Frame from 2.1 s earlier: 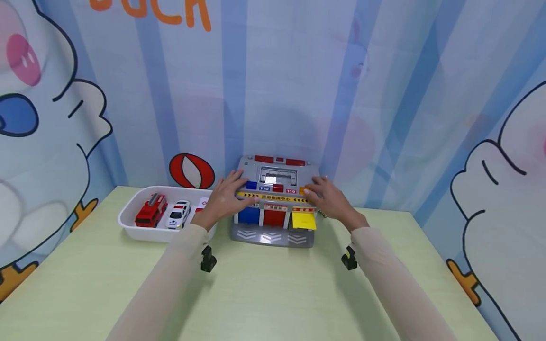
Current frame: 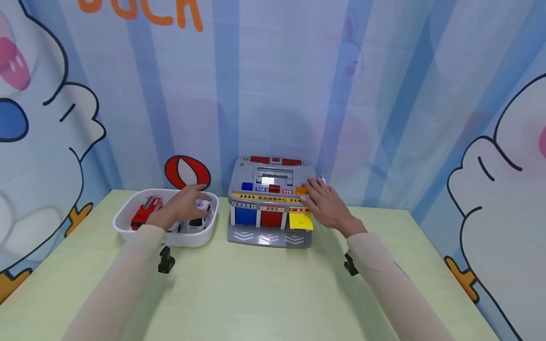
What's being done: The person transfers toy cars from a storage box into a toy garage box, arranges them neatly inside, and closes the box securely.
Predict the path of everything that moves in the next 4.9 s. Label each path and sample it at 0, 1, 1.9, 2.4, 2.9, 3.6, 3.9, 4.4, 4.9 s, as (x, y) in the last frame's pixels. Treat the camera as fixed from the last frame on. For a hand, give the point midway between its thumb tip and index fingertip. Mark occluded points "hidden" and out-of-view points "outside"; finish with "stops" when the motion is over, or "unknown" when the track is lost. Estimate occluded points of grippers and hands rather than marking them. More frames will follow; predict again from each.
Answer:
left hand: (217, 206) (215, 218) (213, 221) (213, 221) (213, 222) (212, 220) (211, 215) (210, 211) (217, 216)

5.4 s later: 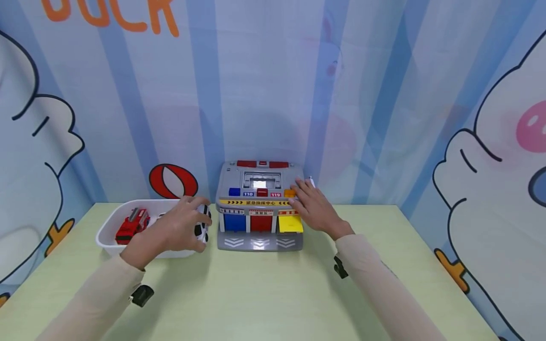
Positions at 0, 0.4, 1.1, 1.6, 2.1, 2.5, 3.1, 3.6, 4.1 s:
white toy ambulance: (201, 225) (217, 239) (244, 251) (261, 256) (276, 259) (283, 265) (291, 262) (294, 262) (296, 260)
left hand: (215, 232) (231, 246) (253, 261) (268, 266) (280, 269) (286, 267) (294, 264) (297, 263) (300, 259)

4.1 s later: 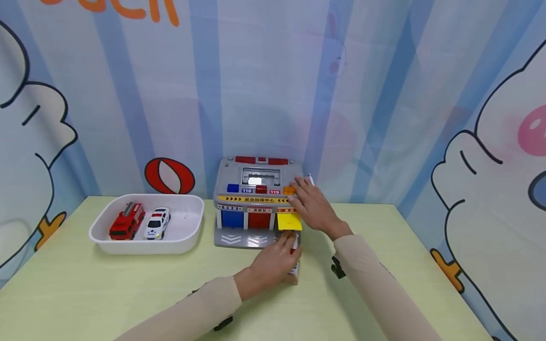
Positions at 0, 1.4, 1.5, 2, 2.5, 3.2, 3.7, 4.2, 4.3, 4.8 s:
white toy ambulance: (293, 258) (291, 254) (291, 252) (290, 248) (288, 243) (289, 237) stops
left hand: (298, 257) (292, 249) (291, 245) (290, 243) (289, 238) (286, 237) (283, 241) (277, 248) stops

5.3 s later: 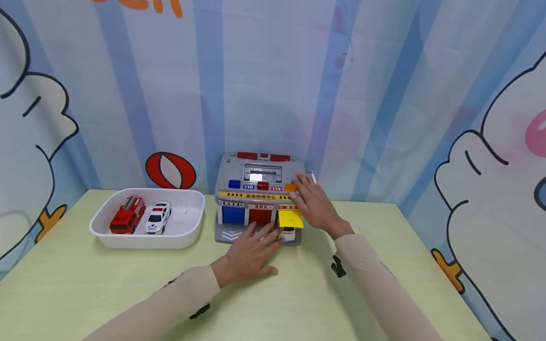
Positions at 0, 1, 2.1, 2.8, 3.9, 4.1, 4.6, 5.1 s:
left hand: (280, 248) (281, 238) (281, 238) (291, 255) (287, 250) unknown

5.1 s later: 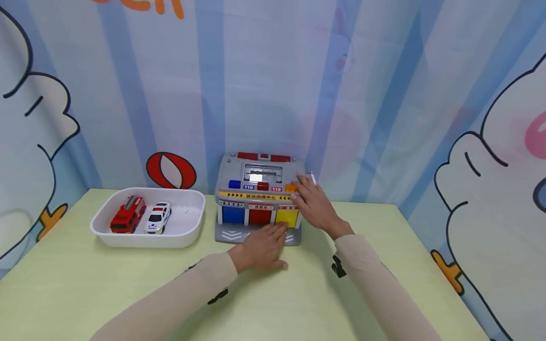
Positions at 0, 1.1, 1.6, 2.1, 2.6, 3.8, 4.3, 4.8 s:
left hand: (287, 244) (286, 241) (280, 236) (265, 216) (242, 182) (243, 180) unknown
right hand: (290, 186) (290, 185) (290, 186) (289, 185) (289, 185) (279, 179) (275, 173) (274, 173)

